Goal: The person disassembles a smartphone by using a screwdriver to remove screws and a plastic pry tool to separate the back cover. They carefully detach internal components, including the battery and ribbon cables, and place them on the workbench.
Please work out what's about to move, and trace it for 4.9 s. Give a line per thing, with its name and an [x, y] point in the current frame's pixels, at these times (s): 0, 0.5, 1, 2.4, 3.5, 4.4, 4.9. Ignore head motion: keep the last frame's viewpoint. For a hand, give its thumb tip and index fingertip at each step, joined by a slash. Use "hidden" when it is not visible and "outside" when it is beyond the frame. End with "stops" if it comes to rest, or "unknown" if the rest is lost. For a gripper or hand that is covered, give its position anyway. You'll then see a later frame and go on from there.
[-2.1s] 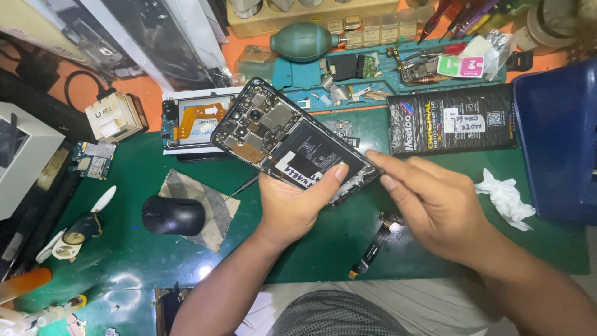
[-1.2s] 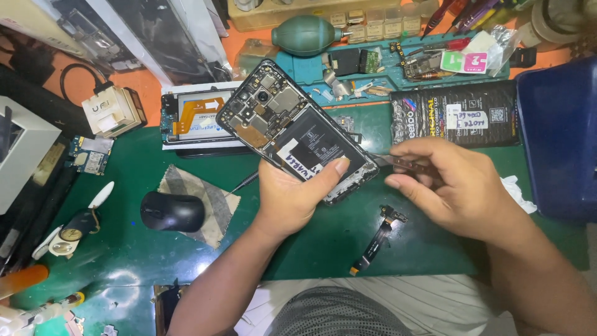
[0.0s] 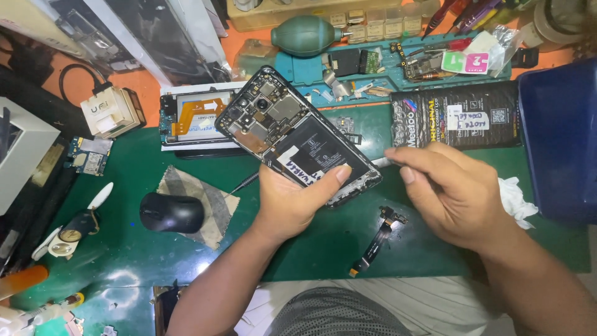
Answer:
opened smartphone with exposed battery: [298, 136] [291, 134] [287, 134] [246, 123] stops
left hand: [345, 168]/[334, 149] [339, 163]/[326, 153] [335, 164]/[324, 152] [295, 145]/[271, 119] [299, 150]/[280, 129] stops
right hand: [407, 171]/[392, 155] [409, 174]/[403, 176] [411, 178]/[402, 177] [419, 209]/[427, 201] [440, 198]/[437, 202] [447, 198]/[445, 198] [455, 209]/[481, 185]

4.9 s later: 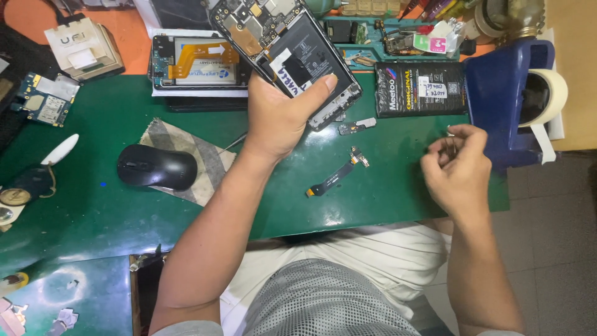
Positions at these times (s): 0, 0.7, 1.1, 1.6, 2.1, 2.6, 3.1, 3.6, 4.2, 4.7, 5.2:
opened smartphone with exposed battery: [285, 52] [291, 67] [289, 94] [292, 95] [295, 97] [299, 83] [308, 64] [315, 62] [321, 60] [329, 69] [309, 59]
thin metal tweezers: [450, 146] hidden hidden hidden hidden hidden hidden [387, 96] [405, 105] [394, 96] [406, 82]
left hand: [333, 77]/[317, 57] [337, 88]/[310, 45] [334, 105]/[306, 75] [333, 108]/[306, 74] [336, 107]/[311, 75] [343, 101]/[323, 67] [350, 85]/[339, 72] [358, 90]/[345, 61] [360, 92]/[351, 70] [364, 105]/[360, 85] [352, 89]/[339, 69]
right hand: [433, 154]/[453, 133] [448, 91]/[447, 52] [401, 77]/[399, 67] [397, 86]/[394, 70] [398, 85]/[394, 70] [392, 91]/[392, 76] [390, 89]/[380, 81] [398, 97]/[382, 93] [398, 118]/[392, 99] [405, 96]/[386, 99] [408, 89]/[397, 75]

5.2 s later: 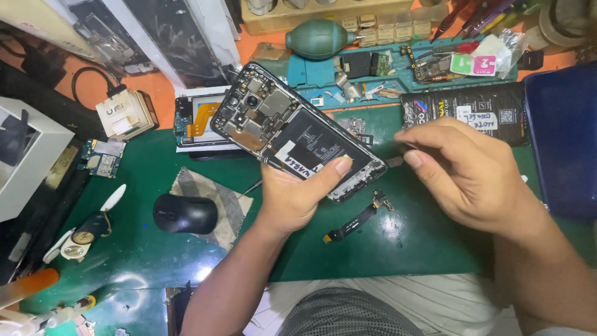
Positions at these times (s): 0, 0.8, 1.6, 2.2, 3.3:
opened smartphone with exposed battery: [298, 133] [289, 127] [285, 143] [308, 153] [308, 156]
thin metal tweezers: [412, 147] hidden hidden [393, 144] [384, 148]
left hand: [346, 160]/[330, 139] [341, 158]/[326, 140] [334, 168]/[323, 143] [354, 166]/[340, 138] [355, 167]/[337, 136]
right hand: [414, 155]/[402, 137] [472, 184]/[477, 181] [450, 213]/[452, 184] [410, 151]/[409, 138] [412, 156]/[402, 148]

